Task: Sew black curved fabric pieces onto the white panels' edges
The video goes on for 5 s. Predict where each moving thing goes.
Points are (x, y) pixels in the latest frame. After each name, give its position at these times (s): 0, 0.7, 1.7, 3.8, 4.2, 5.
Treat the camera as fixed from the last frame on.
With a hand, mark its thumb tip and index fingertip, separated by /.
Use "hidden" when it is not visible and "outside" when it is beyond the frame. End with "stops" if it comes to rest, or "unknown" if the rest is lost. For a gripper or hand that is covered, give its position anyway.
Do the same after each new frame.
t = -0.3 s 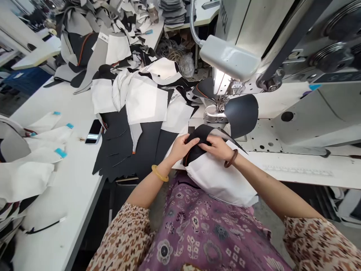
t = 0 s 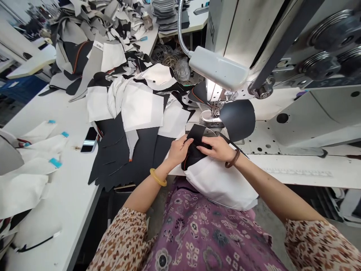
black, white and gray fabric panel with orange piping: (217, 173) (218, 154) (218, 152) (236, 149) (262, 147) (254, 138)
left hand: (193, 138)/(192, 143) (205, 116)/(201, 110) (204, 125)/(206, 122) (208, 122)/(216, 118) (207, 122)/(216, 118) (221, 122)/(217, 123)
right hand: (199, 148)/(204, 149) (209, 122)/(215, 127) (216, 121)/(223, 130) (231, 107)/(228, 114) (213, 142)/(212, 141) (242, 127)/(248, 125)

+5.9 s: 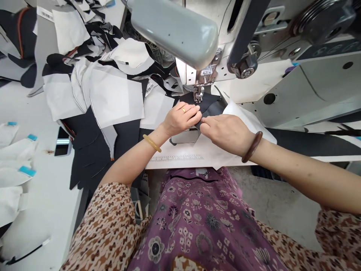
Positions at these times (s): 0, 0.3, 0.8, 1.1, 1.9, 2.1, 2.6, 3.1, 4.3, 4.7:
black, white and gray fabric panel with orange piping: (240, 124) (231, 123) (230, 123) (228, 127) (226, 130) (230, 126) (221, 134) (239, 141) (241, 138) (233, 138)
left hand: (197, 113)/(198, 115) (196, 117)/(200, 116) (191, 106)/(194, 106) (197, 113)/(194, 117) (197, 110)/(199, 110) (196, 112)/(202, 111) (196, 108)/(201, 105) (201, 106)/(197, 108) (196, 115)/(202, 112) (200, 110)/(199, 106)
right hand: (212, 126)/(209, 132) (216, 122)/(214, 128) (210, 116)/(209, 122) (210, 115)/(208, 120) (202, 116)/(203, 122) (205, 121)/(205, 126) (206, 120)/(207, 120) (227, 131)/(217, 123) (222, 128)/(215, 133) (222, 117)/(219, 120)

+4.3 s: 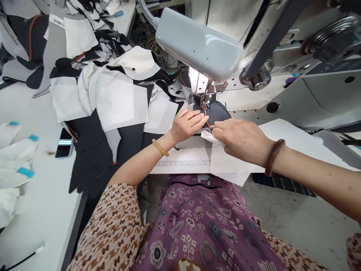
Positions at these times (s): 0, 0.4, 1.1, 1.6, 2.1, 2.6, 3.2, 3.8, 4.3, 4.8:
black, white and gray fabric panel with orange piping: (248, 147) (239, 146) (256, 144) (262, 138) (239, 158) (242, 154) (245, 151) (248, 145) (243, 146) (246, 148)
left hand: (202, 122)/(207, 119) (206, 117)/(205, 113) (201, 121)/(208, 119) (200, 116)/(200, 119) (207, 114)/(203, 118) (207, 120)/(204, 118) (206, 115)/(203, 115) (204, 119)/(209, 117) (207, 116)/(207, 113) (213, 119)/(202, 117)
right hand: (229, 135)/(221, 140) (229, 125)/(225, 128) (219, 132)/(217, 137) (219, 130)/(216, 134) (233, 141)/(241, 138) (231, 132)/(225, 131) (232, 130)/(227, 131) (231, 131)/(228, 137) (231, 126)/(227, 130) (234, 122)/(228, 122)

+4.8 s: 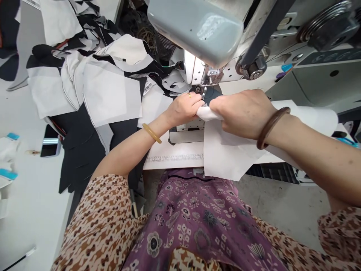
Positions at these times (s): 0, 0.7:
left hand: (208, 111)/(197, 110) (200, 112)/(203, 111)
right hand: (229, 114)/(223, 114) (218, 124)/(217, 131)

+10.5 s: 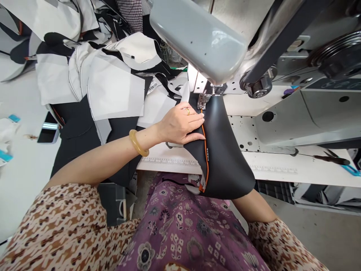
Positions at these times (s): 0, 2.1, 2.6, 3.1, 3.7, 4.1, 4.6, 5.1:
black, white and gray fabric panel with orange piping: (217, 147) (218, 142) (216, 141) (223, 139) (221, 124) (221, 119) (223, 116) (219, 107)
left hand: (204, 139)/(203, 125) (200, 124)/(202, 115) (191, 120)/(203, 117) (199, 120)/(201, 116) (196, 118)/(201, 119) (195, 122)/(200, 122) unknown

